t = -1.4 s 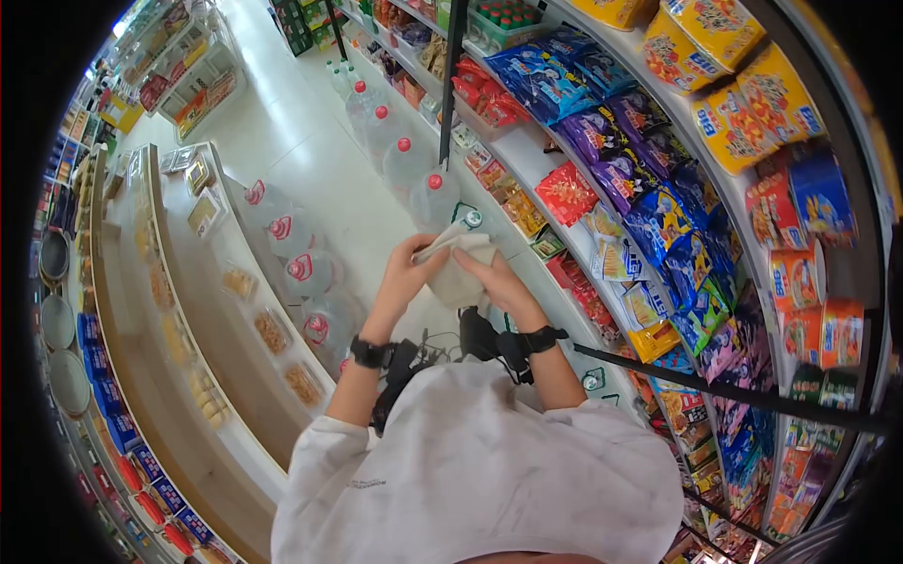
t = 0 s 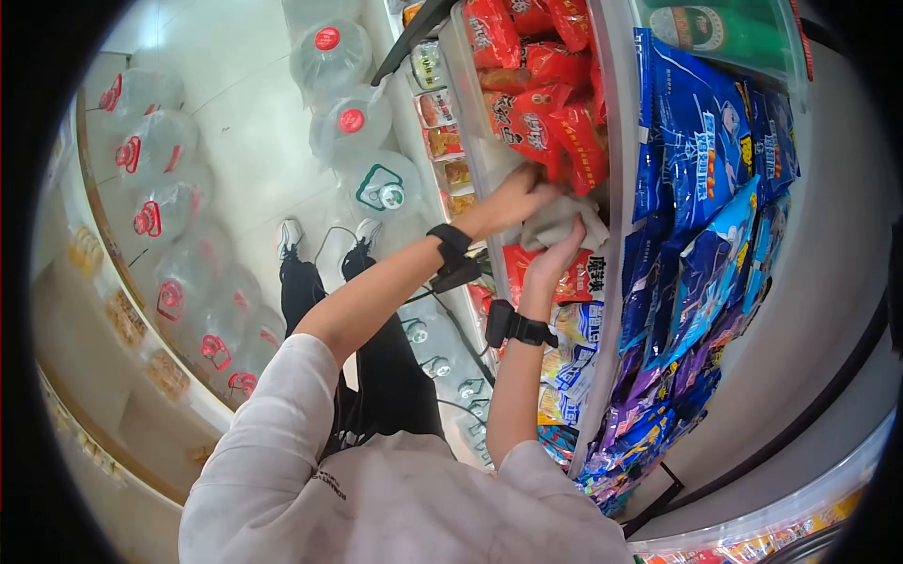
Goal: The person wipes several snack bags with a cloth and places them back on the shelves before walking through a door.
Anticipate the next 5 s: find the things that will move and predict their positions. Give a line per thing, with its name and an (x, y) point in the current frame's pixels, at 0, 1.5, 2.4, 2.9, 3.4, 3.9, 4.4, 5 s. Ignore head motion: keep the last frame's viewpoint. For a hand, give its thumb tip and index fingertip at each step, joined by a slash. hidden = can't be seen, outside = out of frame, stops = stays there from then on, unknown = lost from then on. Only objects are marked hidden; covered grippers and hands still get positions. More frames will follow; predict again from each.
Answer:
white cloth: (562, 223) outside outside outside outside outside outside outside

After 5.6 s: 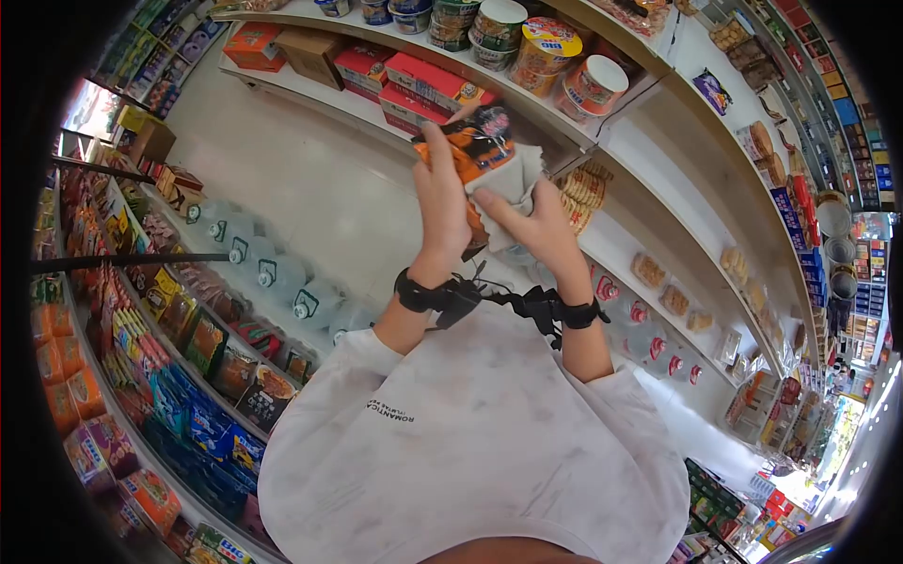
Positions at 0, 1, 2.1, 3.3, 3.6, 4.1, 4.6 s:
white cloth: (509, 190) (596, 149) (593, 10) outside outside (629, 112) (626, 377)
orange and black snack bag: (471, 162) (487, 96) (609, 40) outside outside outside hidden
left hand: (426, 125)/(467, 129) (600, 100)/(586, 91) outside outside outside (618, 102)/(621, 102) (626, 360)/(624, 351)
right hand: (481, 197)/(494, 175) (599, 132)/(582, 132) outside/(585, 10) outside outside (621, 101)/(623, 109) (636, 382)/(636, 371)

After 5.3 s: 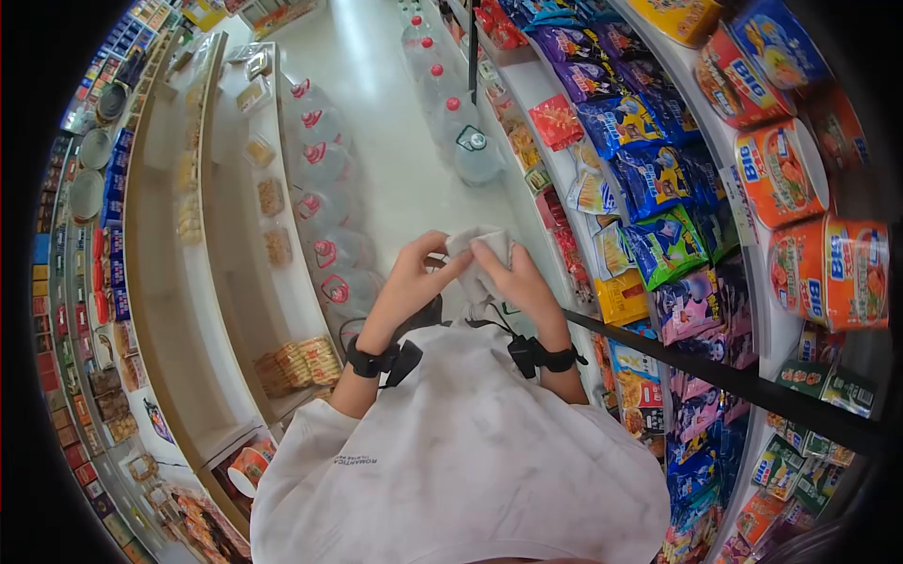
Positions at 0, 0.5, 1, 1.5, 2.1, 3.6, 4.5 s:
white cloth: (477, 259) (392, 165) (394, 124) (468, 122) (468, 92) (264, 258) (293, 444)
left hand: (466, 258)/(461, 253) (368, 145)/(373, 149) (375, 92)/(382, 103) (464, 94)/(464, 107) (461, 65)/(463, 70) (259, 249)/(248, 249) (294, 456)/(285, 449)
right hand: (477, 244)/(472, 248) (377, 145)/(387, 156) (388, 104)/(400, 117) (470, 94)/(473, 106) (468, 68)/(475, 77) (257, 234)/(234, 236) (291, 463)/(266, 450)

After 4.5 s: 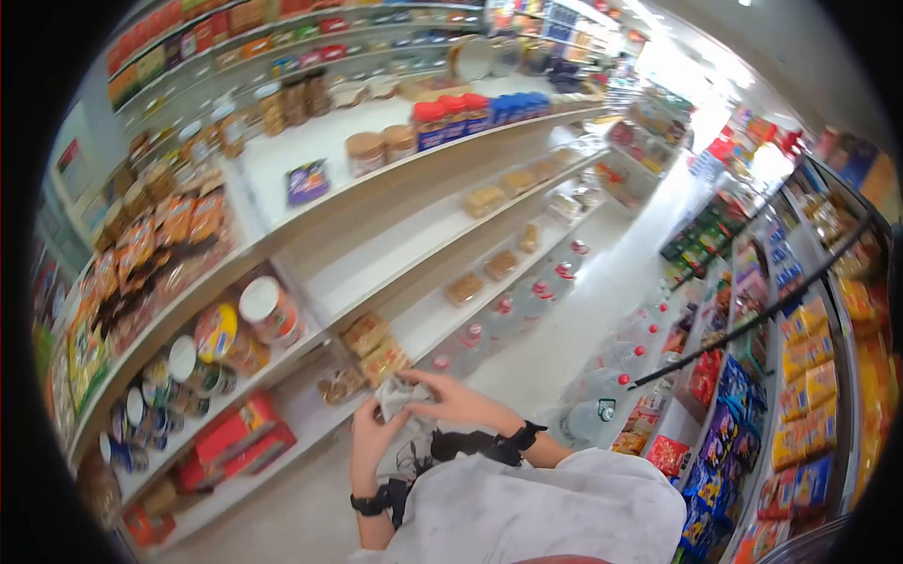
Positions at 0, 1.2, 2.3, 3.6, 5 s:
white cloth: (399, 396) (273, 210) (286, 212) stops
orange and black snack bag: (207, 219) (207, 219) (187, 250) (604, 398) (672, 386)
left hand: (410, 409)/(402, 394) (267, 392)/(259, 387) (167, 326)/(184, 321) (593, 402)/(592, 388) (662, 379)/(660, 382)
right hand: (413, 412)/(400, 374) (282, 213)/(283, 189) (188, 279)/(190, 254) (593, 416)/(600, 399) (663, 388)/(665, 393)

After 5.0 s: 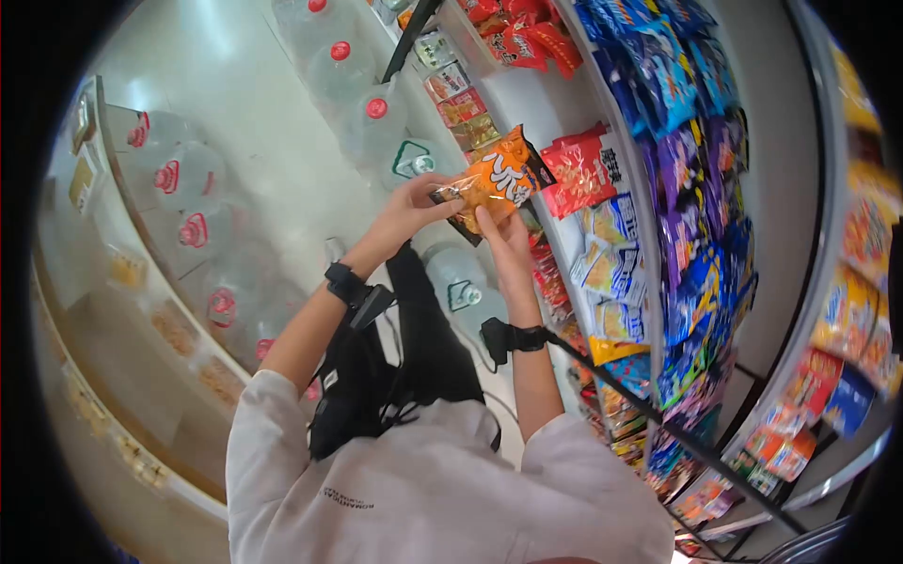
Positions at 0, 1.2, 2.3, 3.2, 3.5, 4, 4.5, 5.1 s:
orange and black snack bag: (494, 180) (586, 81) hidden hidden hidden hidden hidden hidden
left hand: (459, 204)/(458, 186) (554, 103)/(549, 92) (410, 413)/(309, 302) outside outside outside outside outside
right hand: (483, 210)/(491, 190) (587, 77)/(593, 73) (380, 365)/(333, 265) outside outside outside outside outside

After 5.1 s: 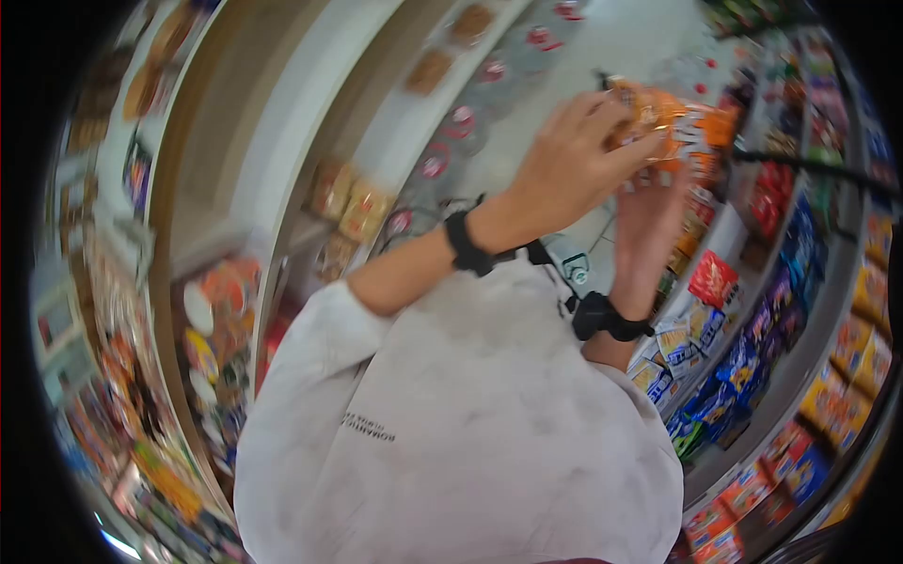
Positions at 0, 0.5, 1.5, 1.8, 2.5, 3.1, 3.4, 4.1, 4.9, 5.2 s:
orange and black snack bag: (672, 134) (769, 186) (748, 213) (744, 229) (749, 247) (756, 243) (753, 240) hidden hidden hidden
left hand: (632, 165)/(659, 140) (751, 189)/(739, 172) (736, 205)/(727, 199) (724, 212)/(717, 214) (741, 235)/(741, 235) (752, 245)/(749, 247) (754, 244)/(747, 246) (775, 216)/(777, 204) (267, 330)/(264, 308) (236, 431)/(235, 417)
right hand: (689, 169)/(667, 137) (758, 201)/(752, 187) (745, 224)/(738, 226) (741, 230)/(740, 244) (747, 244)/(754, 254) (760, 249)/(754, 240) (758, 250)/(752, 244) (779, 207)/(767, 195) (602, 183)/(567, 174) (405, 244)/(391, 241)

